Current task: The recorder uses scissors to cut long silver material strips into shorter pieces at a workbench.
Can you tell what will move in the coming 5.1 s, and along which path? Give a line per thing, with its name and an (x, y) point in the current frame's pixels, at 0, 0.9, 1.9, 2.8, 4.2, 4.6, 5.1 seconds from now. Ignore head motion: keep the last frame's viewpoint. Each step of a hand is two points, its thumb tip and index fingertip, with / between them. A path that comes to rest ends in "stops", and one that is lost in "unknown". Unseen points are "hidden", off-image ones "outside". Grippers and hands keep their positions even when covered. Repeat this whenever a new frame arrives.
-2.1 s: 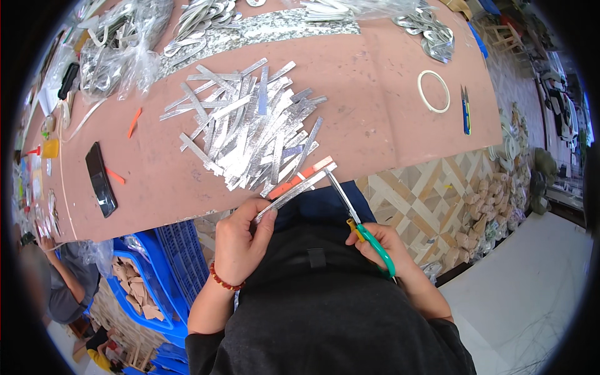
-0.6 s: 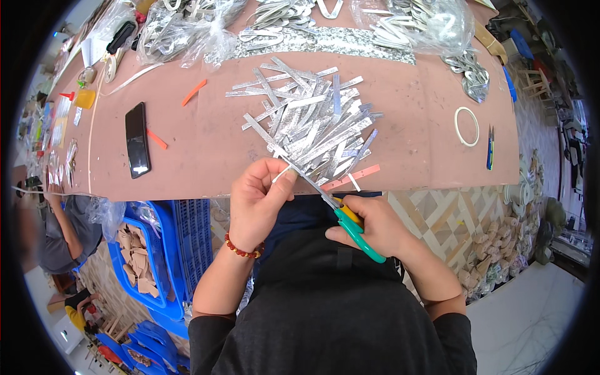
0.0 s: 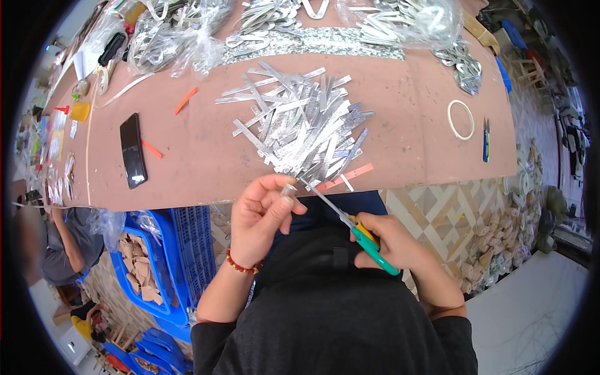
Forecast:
green and yellow scissors: (354, 228) (375, 242) (387, 230) (351, 221) (367, 239) (369, 234) (364, 241)
bunch of long silver strips: (288, 190) (327, 205) (333, 194) (305, 161) (320, 199) (311, 199) (316, 202)
left hand: (288, 198)/(291, 182) (320, 219)/(320, 204) (308, 212)/(306, 209) (291, 180)/(298, 182) (313, 204)/(323, 196) (292, 207)/(298, 190) (313, 212)/(318, 196)
right hand: (348, 260)/(364, 239) (373, 269)/(384, 255) (382, 251)/(382, 253) (347, 263)/(354, 225) (363, 271)/(381, 252) (362, 264)/(381, 247) (358, 271)/(380, 252)

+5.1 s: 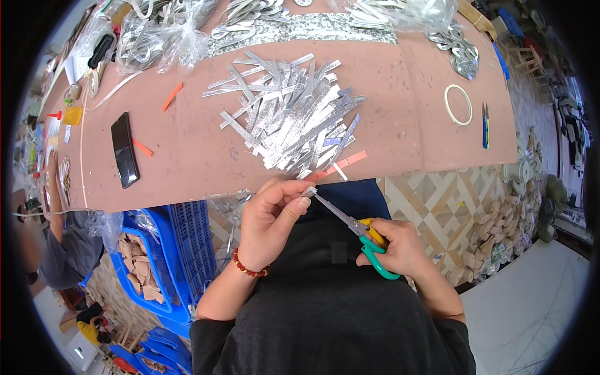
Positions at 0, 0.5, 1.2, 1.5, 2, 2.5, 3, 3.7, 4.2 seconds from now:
green and yellow scissors: (361, 232) (367, 234) (389, 238) (384, 229) (382, 221) (387, 219) (393, 226) (316, 192) (398, 181)
bunch of long silver strips: (308, 192) (305, 195) (328, 211) (333, 196) (328, 184) (330, 183) (327, 159) (265, 159) (332, 200)
left hand: (306, 203)/(310, 186) (303, 207)/(303, 197) (306, 234)/(309, 231) (310, 219)/(308, 226) (304, 205)/(301, 202) (303, 201)/(299, 198) (292, 191)/(295, 188) (266, 166)/(274, 166) (323, 206)/(328, 203)
right hand: (355, 263)/(378, 243) (362, 274)/(378, 237) (383, 277)/(389, 246) (374, 259)/(385, 248) (375, 245)/(379, 245) (379, 245)/(383, 245) (376, 262)/(383, 233) (315, 229)/(339, 212) (339, 213)/(351, 199)

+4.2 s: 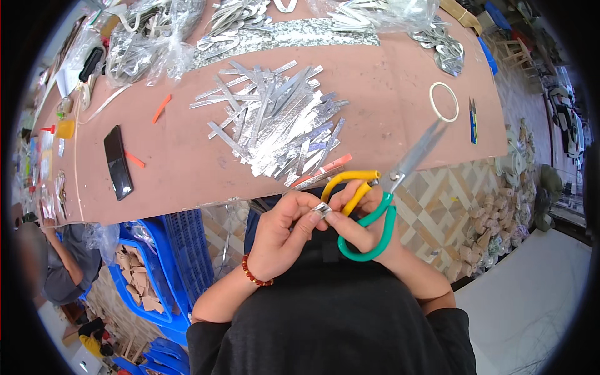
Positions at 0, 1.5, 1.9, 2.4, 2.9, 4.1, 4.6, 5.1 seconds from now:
green and yellow scissors: (386, 187) (387, 197) (361, 235) (370, 252) (372, 252) (378, 232) (496, 189) (383, 239)
bunch of long silver strips: (322, 209) (322, 219) (305, 203) (320, 227) (316, 228) (321, 204) (358, 207) (289, 232)
short silver strip: (319, 178) (319, 178) (319, 178) (319, 178) (336, 190) hidden hidden hidden
left hand: (314, 216)/(319, 213) (316, 227)/(320, 213) (300, 216)/(300, 205) (303, 223)/(309, 212) (308, 192)/(319, 185) (290, 224)/(292, 223) (218, 279)/(214, 275) (223, 251)/(228, 236)
right hand: (329, 222)/(341, 208) (332, 223)/(342, 207) (353, 279)/(364, 230) (364, 284)/(377, 255) (367, 283)/(374, 252) (368, 258)/(377, 249) (510, 212)/(475, 206) (374, 278)/(389, 244)

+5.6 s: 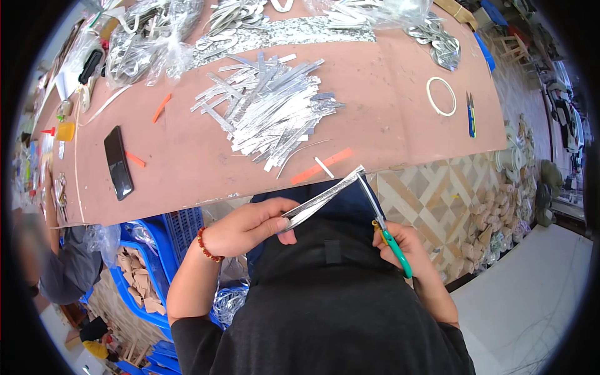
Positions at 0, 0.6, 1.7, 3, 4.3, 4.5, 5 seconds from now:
green and yellow scissors: (382, 225) (378, 223) (371, 219) (320, 211) (332, 200) (357, 226) (380, 223)
bunch of long silver strips: (321, 199) (316, 196) (313, 184) (263, 171) (257, 177) (292, 189) (327, 186)
left hand: (288, 221)/(297, 224) (282, 225)/(282, 219) (288, 202)/(286, 198) (266, 175)/(265, 169) (248, 183)/(250, 174) (290, 200)/(284, 176) (303, 213)/(303, 209)
right hand: (375, 254)/(380, 246) (370, 251)/(376, 245) (368, 237)/(365, 245) (317, 245)/(331, 218) (327, 241)/(342, 225) (356, 275)/(361, 231) (371, 257)/(378, 248)

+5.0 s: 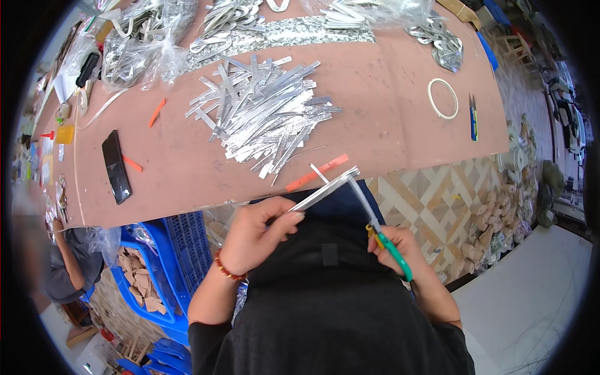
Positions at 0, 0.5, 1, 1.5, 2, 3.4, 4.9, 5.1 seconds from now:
green and yellow scissors: (376, 228) (371, 220) (373, 221) (381, 225) (302, 202) (370, 219) (309, 206) (302, 201)
bunch of long silver strips: (322, 191) (310, 190) (310, 190) (315, 185) (249, 181) (311, 188) (263, 170) (248, 169)
left hand: (297, 219)/(297, 215) (289, 211)/(285, 209) (288, 208)/(283, 204) (287, 208)/(286, 207) (254, 180)/(257, 178) (289, 212)/(287, 208) (255, 181)/(258, 178) (248, 174)/(251, 172)
right hand: (366, 263)/(374, 253) (367, 241)/(370, 248) (369, 242)/(370, 249) (371, 251)/(371, 243) (299, 237)/(317, 215) (367, 240)/(369, 248) (305, 247)/(319, 212) (295, 235)/(318, 215)

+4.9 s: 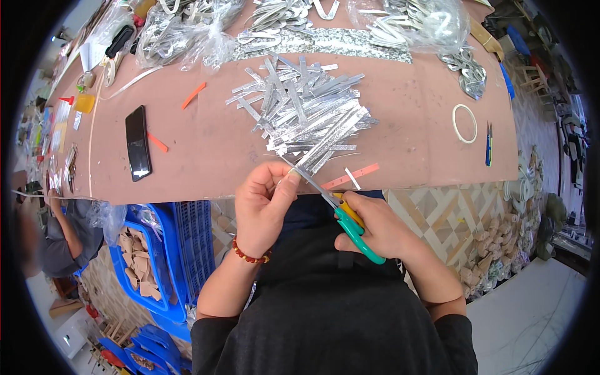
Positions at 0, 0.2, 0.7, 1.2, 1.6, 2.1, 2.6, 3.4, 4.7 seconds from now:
green and yellow scissors: (337, 208) (330, 203) (371, 243) (387, 243) (395, 231) (393, 231) (392, 234) (396, 231) (368, 243)
bunch of long silver strips: (302, 167) (285, 164) (319, 202) (337, 204) (340, 193) (338, 194) (336, 194) (340, 191) (327, 199)
left hand: (293, 177)/(296, 174) (286, 169)/(288, 168) (315, 212)/(312, 184) (321, 224)/(321, 216) (308, 214)/(307, 211) (311, 210)/(309, 206) (313, 207)/(310, 202) (314, 204)/(312, 200) (321, 205)/(316, 185)
right hand: (330, 246)/(346, 215) (321, 235)/(343, 218) (366, 284)/(374, 250) (375, 276)/(386, 265) (392, 250)/(388, 256) (390, 247)/(386, 257) (389, 249)/(385, 258) (392, 251)/(388, 253) (362, 279)/(376, 251)

